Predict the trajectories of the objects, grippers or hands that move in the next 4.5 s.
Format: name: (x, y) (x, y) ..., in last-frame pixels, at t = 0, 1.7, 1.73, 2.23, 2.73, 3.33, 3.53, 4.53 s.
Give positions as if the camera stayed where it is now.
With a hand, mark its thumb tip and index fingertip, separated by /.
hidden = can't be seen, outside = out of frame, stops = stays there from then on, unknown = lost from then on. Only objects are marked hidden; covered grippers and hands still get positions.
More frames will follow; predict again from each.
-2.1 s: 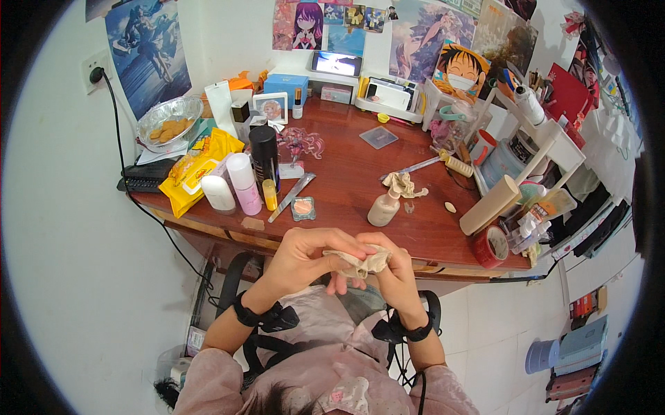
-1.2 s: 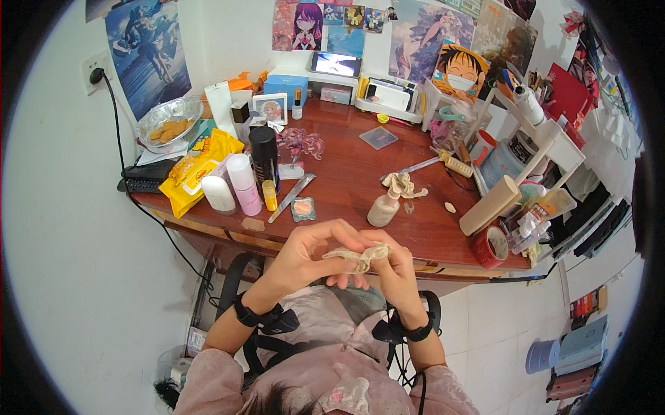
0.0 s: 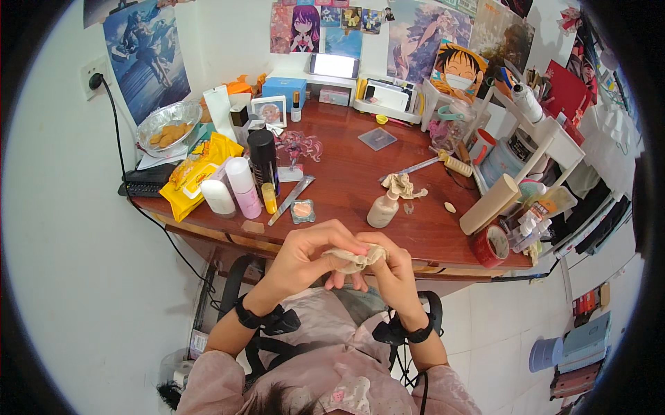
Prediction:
beige paper tissue: (359, 258) (357, 257) (357, 258) (362, 273) (362, 270) (362, 273) (362, 271) (361, 267)
left hand: (349, 259)/(358, 255) (346, 253)/(352, 250) (347, 253)/(353, 249) (355, 284)/(355, 269) (348, 271)/(361, 263) (358, 286)/(354, 271) (353, 275)/(352, 266) (365, 283)/(368, 258)
right hand: (366, 251)/(351, 242) (366, 255)/(352, 247) (367, 255)/(353, 247) (365, 263)/(350, 253) (369, 261)/(357, 250) (367, 266)/(353, 251) (368, 264)/(352, 251) (369, 257)/(357, 248)

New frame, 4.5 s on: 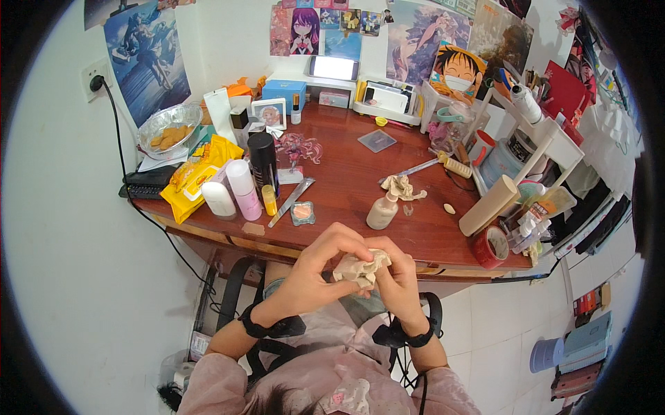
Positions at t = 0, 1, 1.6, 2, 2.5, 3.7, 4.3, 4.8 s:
beige paper tissue: (361, 269) (364, 270) (365, 267) (370, 257) (361, 252) (365, 275) (363, 272) (375, 257)
left hand: (364, 285)/(368, 260) (349, 271)/(363, 265) (348, 268)/(365, 259) (351, 265)/(353, 222) (353, 263)/(354, 240) (345, 267)/(364, 251) (336, 264)/(350, 249) (351, 259)/(358, 250)
right hand: (368, 259)/(356, 249) (374, 264)/(359, 249) (375, 259)/(362, 248) (377, 260)/(375, 237) (361, 269)/(367, 240) (360, 276)/(359, 245) (362, 266)/(357, 259) (373, 246)/(370, 236)

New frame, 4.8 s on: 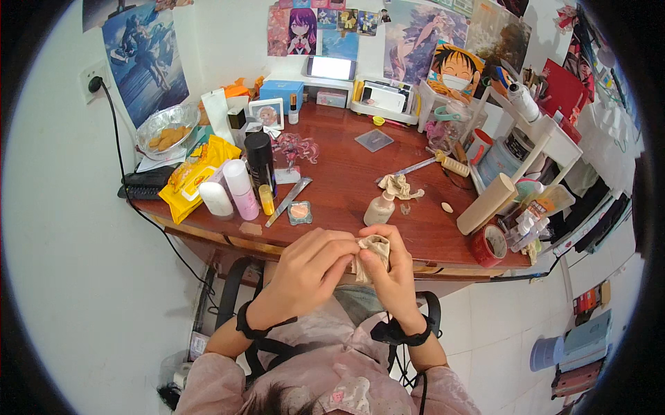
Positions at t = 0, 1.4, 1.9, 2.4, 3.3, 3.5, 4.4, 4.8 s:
beige paper tissue: (372, 255) (378, 238) (374, 235) (379, 231) (369, 253) (378, 244) (370, 252) (374, 251)
pale pink bottle cap: hidden (367, 258) (370, 262) (354, 259) (349, 249) (352, 246) (344, 252) (352, 249)
left hand: (347, 258)/(354, 249) (363, 274)/(364, 255) (363, 277)/(365, 265) (357, 271)/(341, 262) (344, 253)/(345, 238) (347, 258)/(344, 238) (342, 258)/(344, 249) (342, 263)/(348, 244)
right hand: (369, 244)/(366, 235) (384, 233)/(370, 232) (385, 231)/(371, 230) (394, 239)/(377, 225) (368, 268)/(368, 249) (364, 259)/(370, 247) (358, 266)/(363, 252) (366, 244)/(357, 237)

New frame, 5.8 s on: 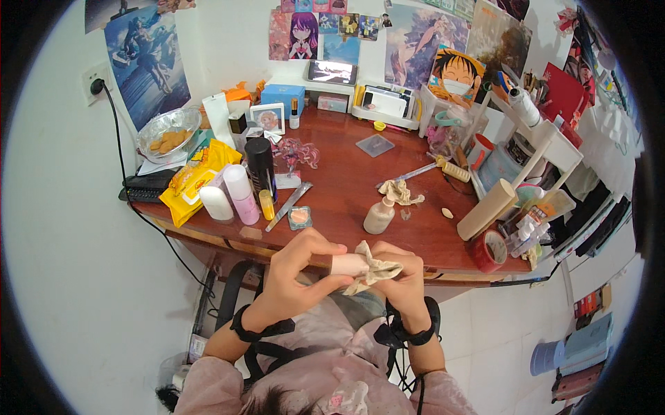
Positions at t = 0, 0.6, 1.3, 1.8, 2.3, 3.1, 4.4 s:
beige paper tissue: (372, 270) (361, 264) (358, 246) (338, 242) (341, 250) (352, 276) (362, 262)
pale pink bottle cap: (348, 265) (341, 256) (341, 237) hidden hidden hidden (337, 252)
left hand: (347, 277)/(341, 253) (338, 256)/(337, 246) (336, 254)/(341, 222) (338, 273)/(342, 235) (344, 268)/(330, 213) (340, 274)/(329, 223) (341, 263)/(341, 257)
right hand: (361, 280)/(360, 266) (364, 268)/(360, 254) (363, 261)/(360, 233) (344, 277)/(340, 237) (352, 275)/(341, 241) (351, 284)/(340, 260) (362, 274)/(362, 256)

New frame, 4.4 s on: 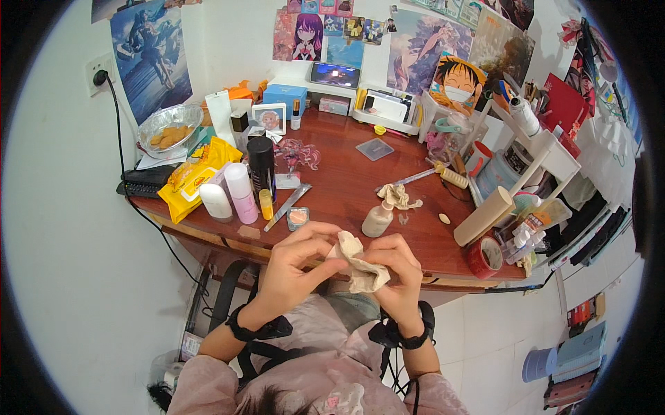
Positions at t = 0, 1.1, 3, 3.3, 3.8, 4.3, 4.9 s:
beige paper tissue: (359, 265) (366, 276) (390, 233) (375, 245) (361, 249) (349, 258) (391, 226)
pale pink bottle cap: (336, 254) hidden (363, 259) (332, 246) (313, 245) (309, 242) (325, 248)
left hand: (339, 265)/(339, 259) (358, 306)/(351, 287) (354, 270)/(359, 264) (334, 251)/(327, 238) (341, 258)/(327, 248) (328, 253)/(317, 240) (329, 263)/(330, 253)
right hand: (359, 277)/(360, 258) (346, 280)/(346, 267) (384, 232)/(372, 227) (391, 235)/(377, 226) (382, 236)/(355, 226) (367, 251)/(357, 247) (409, 238)/(406, 229)

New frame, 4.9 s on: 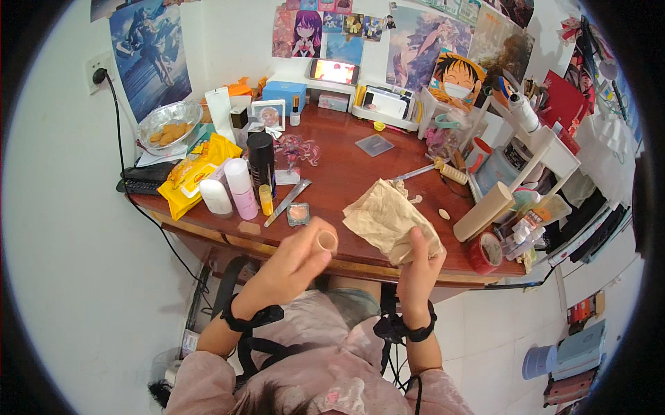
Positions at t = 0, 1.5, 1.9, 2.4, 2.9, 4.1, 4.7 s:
beige paper tissue: (391, 221) (358, 272) (360, 273) (366, 256) (381, 217) (364, 240) (343, 260)
pale pink bottle cap: (325, 243) (335, 273) (337, 275) (299, 248) (297, 219) hidden (303, 212)
left hand: (330, 257)/(330, 247) (349, 289)/(345, 272) (348, 289)/(344, 264) (321, 258)/(314, 237) (298, 230)/(294, 211) (309, 226)/(319, 195) (330, 278)/(329, 253)
right hand: (410, 233)/(406, 224) (341, 301)/(340, 288) (347, 297)/(347, 293) (360, 280)/(354, 270) (376, 233)/(375, 231) (368, 239)/(361, 234) (357, 264)/(355, 252)

